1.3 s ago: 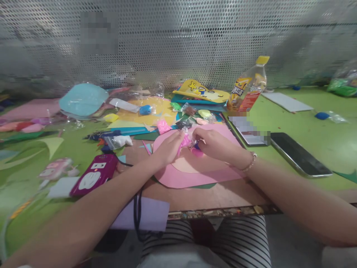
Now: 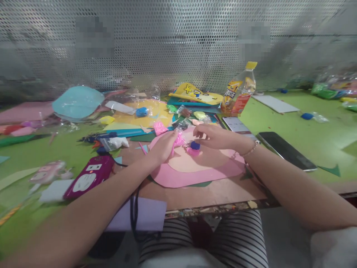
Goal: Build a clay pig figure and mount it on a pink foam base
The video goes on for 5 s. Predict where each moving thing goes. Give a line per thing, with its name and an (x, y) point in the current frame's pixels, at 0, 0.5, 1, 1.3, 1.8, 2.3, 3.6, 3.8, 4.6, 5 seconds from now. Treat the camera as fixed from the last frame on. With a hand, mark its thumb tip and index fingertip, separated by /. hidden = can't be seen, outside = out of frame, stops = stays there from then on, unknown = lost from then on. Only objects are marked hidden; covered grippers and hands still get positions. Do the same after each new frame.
small plastic bag of bright pink clay: (180, 139) (178, 137) (175, 133) (177, 140) (180, 144) (171, 132) (173, 133) (172, 134) (178, 140) (179, 141)
left hand: (178, 128)/(173, 145) (176, 127)/(177, 138) (180, 133)/(174, 140) (179, 133)/(173, 144) (181, 135)/(182, 142) (169, 122)/(172, 132) (171, 124)/(174, 132) (170, 124)/(174, 132) (180, 128)/(179, 139) (182, 131)/(182, 137)
right hand: (197, 140)/(194, 137) (194, 143)/(185, 133) (196, 138)/(188, 142) (194, 151)/(190, 152) (189, 153)/(195, 153) (190, 154)/(190, 153) (192, 153)/(180, 150) (193, 151)/(181, 150) (198, 148)/(191, 153) (198, 151)/(200, 156)

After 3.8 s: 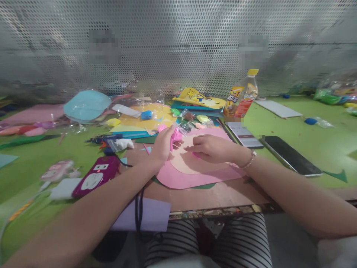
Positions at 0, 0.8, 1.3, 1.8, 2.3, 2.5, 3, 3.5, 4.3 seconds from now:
small plastic bag of bright pink clay: (177, 136) (182, 142) (184, 143) (181, 137) (182, 138) (185, 142) stops
left hand: (175, 126)/(179, 134) (185, 130)/(183, 141) (186, 133)/(186, 139) (182, 131)/(181, 138) (183, 132)/(179, 140) (184, 135)/(184, 143) (183, 134)/(181, 143) (186, 134)/(182, 143) (186, 135)/(185, 143)
right hand: (197, 153)/(185, 152) (202, 151)/(195, 155) (201, 153)/(204, 158) (202, 139)/(191, 141) (202, 141)/(191, 143) (201, 146)/(196, 151) (198, 146)/(198, 152) (196, 146)/(195, 152) (197, 145)/(195, 150)

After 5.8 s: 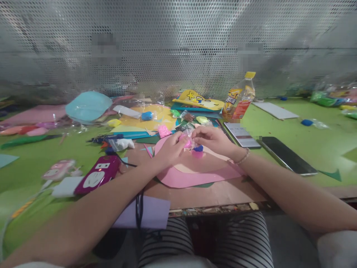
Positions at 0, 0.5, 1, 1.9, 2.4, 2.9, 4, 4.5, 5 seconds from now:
small plastic bag of bright pink clay: (187, 141) (183, 139) (185, 142) (184, 142) (183, 142) (181, 141) (184, 138) (187, 140) (199, 125)
left hand: (188, 136)/(184, 144) (183, 133)/(179, 141) (184, 133)/(185, 139) (184, 135)/(183, 141) (182, 135)/(182, 141) (183, 132)/(179, 140) (182, 133)/(181, 140) (191, 140)/(189, 144) (167, 136)/(168, 130)
right hand: (194, 140)/(193, 140) (196, 142)/(192, 140) (196, 146)/(194, 147) (195, 146)/(193, 149) (195, 146)/(193, 149) (193, 147)/(188, 150) (198, 134)/(188, 133) (192, 141)/(195, 144) (203, 121)/(208, 127)

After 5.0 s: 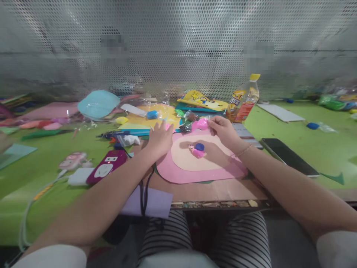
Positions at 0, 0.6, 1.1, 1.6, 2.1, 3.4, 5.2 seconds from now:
small plastic bag of bright pink clay: (202, 124) (199, 117) stops
small plastic bag of light pink clay: (168, 127) (168, 128) (181, 131) (187, 137) (187, 139) (190, 144) hidden
left hand: (170, 134)/(172, 128) (172, 136)/(170, 135) (182, 136)/(184, 125) (191, 129)/(192, 134) (191, 129)/(188, 140) (195, 133)/(194, 143) unknown
right hand: (206, 120)/(211, 127) (203, 131)/(201, 129) (201, 131)/(196, 127) (197, 133)/(194, 129) (198, 134)/(194, 131) (199, 146)/(198, 146) (204, 126)/(201, 121)

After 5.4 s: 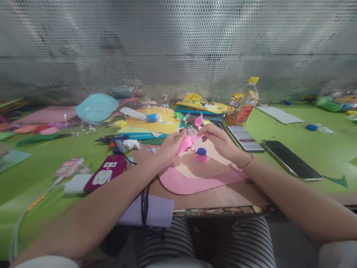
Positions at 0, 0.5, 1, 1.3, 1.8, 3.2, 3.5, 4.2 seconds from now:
small plastic bag of light pink clay: (186, 143) (187, 145) (185, 142) (175, 132) (178, 135) hidden hidden hidden
small piece of pink clay: (197, 136) (196, 143) (210, 129) (213, 132) (205, 130) hidden hidden (183, 139)
left hand: (188, 127)/(185, 146) (191, 131)/(185, 147) (187, 130)/(184, 143) (176, 133)/(177, 125) (187, 138)/(186, 140) (181, 131)/(203, 135) unknown
right hand: (206, 134)/(199, 137) (196, 145)/(192, 144) (209, 123)/(208, 122) (210, 128)/(207, 125) (204, 127)/(203, 125) (182, 167)/(178, 138) (181, 173)/(171, 147) (184, 168)/(175, 142)

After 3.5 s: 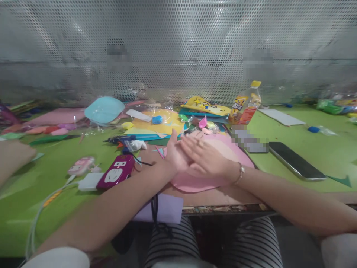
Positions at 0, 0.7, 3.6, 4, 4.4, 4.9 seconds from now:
small piece of pink clay: hidden (191, 139) hidden hidden (188, 136) (181, 138)
right hand: (189, 172)/(180, 146) (192, 167)/(184, 142) (190, 165)/(183, 139) (191, 164)/(181, 142) (192, 160)/(185, 137) (195, 160)/(182, 141)

